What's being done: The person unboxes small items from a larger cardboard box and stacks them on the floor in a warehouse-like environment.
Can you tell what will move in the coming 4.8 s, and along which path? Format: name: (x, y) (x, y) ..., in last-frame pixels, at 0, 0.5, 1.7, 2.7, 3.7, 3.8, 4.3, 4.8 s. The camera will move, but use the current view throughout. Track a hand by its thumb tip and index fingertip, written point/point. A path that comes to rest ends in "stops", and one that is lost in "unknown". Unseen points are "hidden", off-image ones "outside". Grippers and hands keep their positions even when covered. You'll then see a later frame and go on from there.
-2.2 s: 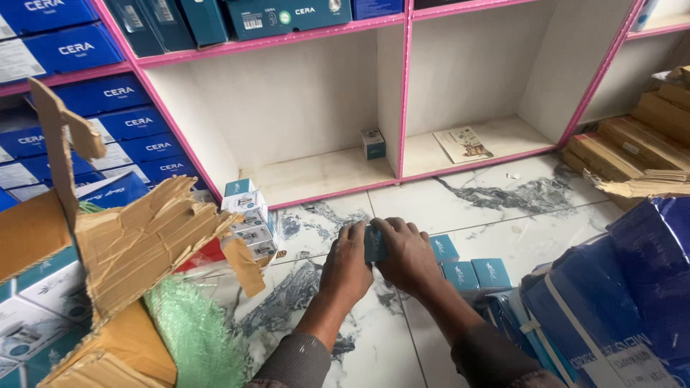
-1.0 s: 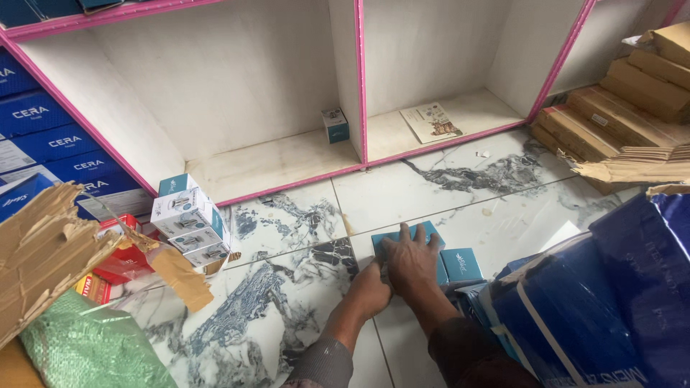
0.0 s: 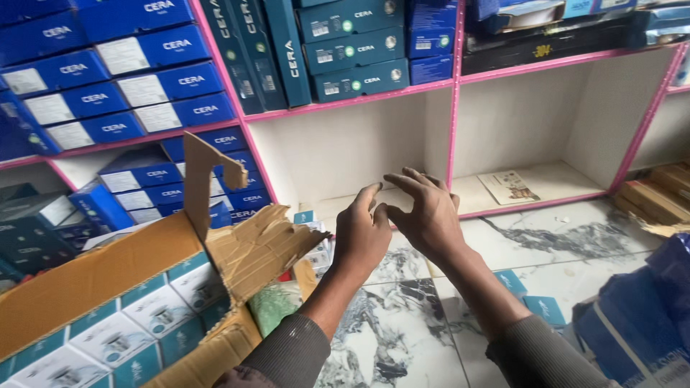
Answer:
large torn cardboard box: (135, 318) (135, 318) (135, 318) (152, 339) (153, 320) (150, 318) (155, 313) (153, 312)
left hand: (380, 205)/(379, 185) (235, 216)/(234, 187) (161, 304)/(169, 283) (155, 276)/(124, 240) (103, 282)/(88, 243) (99, 279)/(86, 238) (96, 260)/(82, 232) (106, 248)/(92, 232)
right hand: (391, 210)/(384, 177) (253, 224)/(243, 183) (183, 288)/(179, 277) (172, 297)/(170, 256) (116, 265)/(102, 235) (111, 266)/(101, 237) (108, 255)/(108, 229) (106, 252)/(115, 230)

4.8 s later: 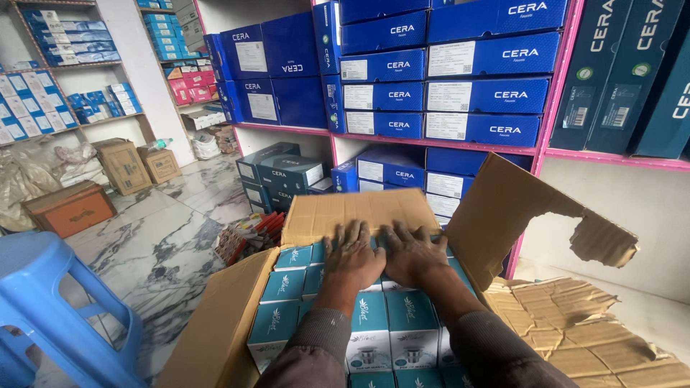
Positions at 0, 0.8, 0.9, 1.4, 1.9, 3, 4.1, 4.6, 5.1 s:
small teal and white box: (368, 330) (368, 330) (368, 330) (368, 330) (373, 380) (337, 386) (401, 347) (442, 344) (563, 325)
small teal and white box: (413, 328) (413, 328) (413, 328) (413, 328) (418, 346) (396, 356) outside stops
small teal and white box: (313, 325) (313, 325) (313, 325) (313, 325) (316, 345) (311, 357) (318, 357) stops
large torn cardboard box: (361, 307) (363, 315) (365, 322) stops
left hand: (380, 248)/(367, 222) (382, 266)/(374, 244) (372, 268)/(374, 244) (385, 269)/(373, 284) (388, 319)/(385, 312) outside/(356, 342) outside/(377, 307) (437, 366)/(444, 316) (581, 346)/(518, 256)
right hand: (380, 252)/(384, 229) (387, 265)/(377, 247) (390, 271)/(376, 254) (389, 300)/(394, 295) (389, 341)/(386, 320) outside/(371, 337) outside/(417, 306) (459, 376)/(459, 334) (587, 353)/(567, 294)

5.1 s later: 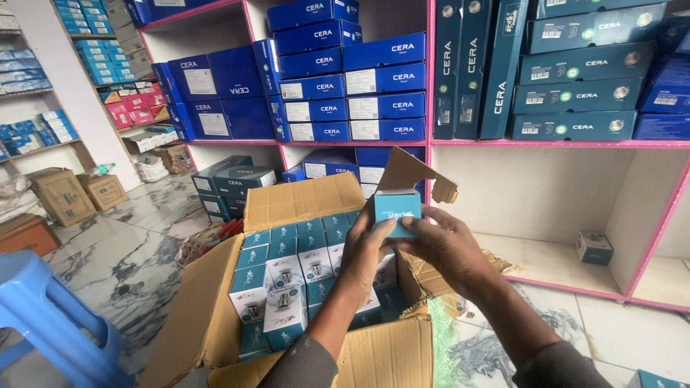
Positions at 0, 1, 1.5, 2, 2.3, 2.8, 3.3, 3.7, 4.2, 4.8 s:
small teal and white box: (397, 214) (627, 332) outside outside outside outside outside outside stops
left hand: (397, 216)/(382, 190) (618, 335)/(632, 329) outside outside outside outside/(635, 383) outside/(668, 380) outside/(675, 387) (663, 344)/(638, 329) (591, 231)/(573, 221)
right hand: (396, 216)/(406, 205) (631, 332)/(630, 347) outside outside outside outside outside outside outside/(677, 337) (599, 214)/(605, 213)

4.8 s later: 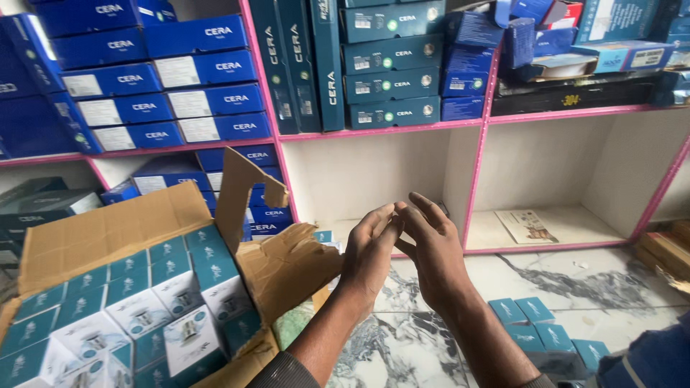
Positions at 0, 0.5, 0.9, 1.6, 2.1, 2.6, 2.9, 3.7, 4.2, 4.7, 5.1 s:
small teal and white box: (194, 343) (194, 343) (194, 343) (176, 336) (160, 333) (157, 334) (154, 334) (173, 250) (319, 216) (433, 257) (469, 322)
left hand: (396, 216)/(389, 205) (218, 220)/(220, 207) (154, 297)/(150, 285) (163, 382)/(142, 319) (128, 325)/(140, 329) (125, 337)/(121, 320) (123, 341)/(132, 313) (157, 261)/(153, 225) (303, 224)/(300, 189) (417, 263)/(416, 235) (454, 328)/(457, 305)
right hand: (392, 200)/(408, 195) (202, 208)/(244, 197) (164, 290)/(195, 270) (171, 357)/(163, 332) (142, 315)/(162, 320) (146, 325)/(159, 314) (154, 333)/(155, 305) (199, 255)/(200, 216) (338, 218)/(342, 180) (444, 261)/(447, 231) (483, 324)/(477, 306)

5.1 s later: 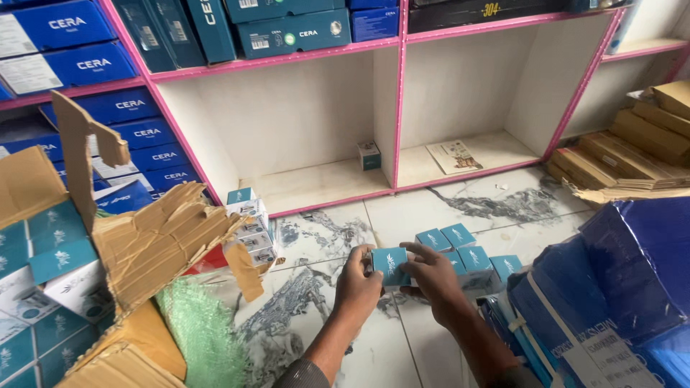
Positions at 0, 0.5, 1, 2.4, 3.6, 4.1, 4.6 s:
small teal and white box: (390, 266) (420, 286) (426, 280) (425, 316) hidden hidden hidden
small teal and white box: (72, 276) (72, 276) (72, 276) (72, 276) (48, 268) (52, 272) (57, 274)
left hand: (374, 276)/(377, 251) (414, 301)/(401, 272) (425, 300)/(413, 275) (259, 174)/(269, 157) outside outside/(16, 282) outside/(0, 294)
right hand: (402, 267)/(398, 247) (429, 294)/(434, 267) (441, 288)/(440, 267) (262, 169)/(278, 145) (31, 307)/(15, 276) (27, 308)/(22, 283) (21, 320)/(30, 304)

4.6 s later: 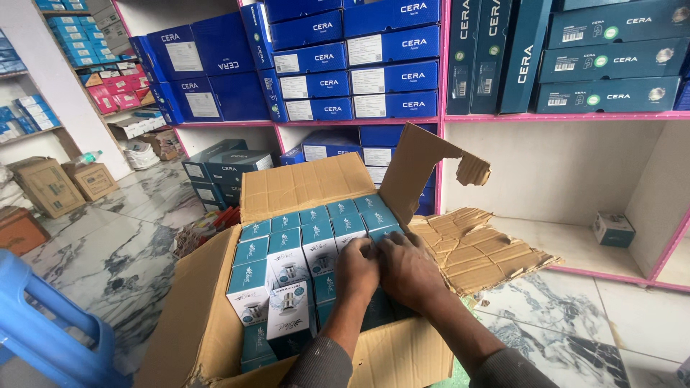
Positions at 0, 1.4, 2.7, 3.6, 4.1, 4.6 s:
small teal and white box: (384, 239) (386, 262) (427, 210) outside outside outside
left hand: (375, 245)/(372, 241) (371, 251)/(364, 252) (421, 216)/(389, 186) outside outside outside
right hand: (377, 261)/(377, 253) (379, 286)/(393, 254) (435, 234)/(439, 180) outside outside outside

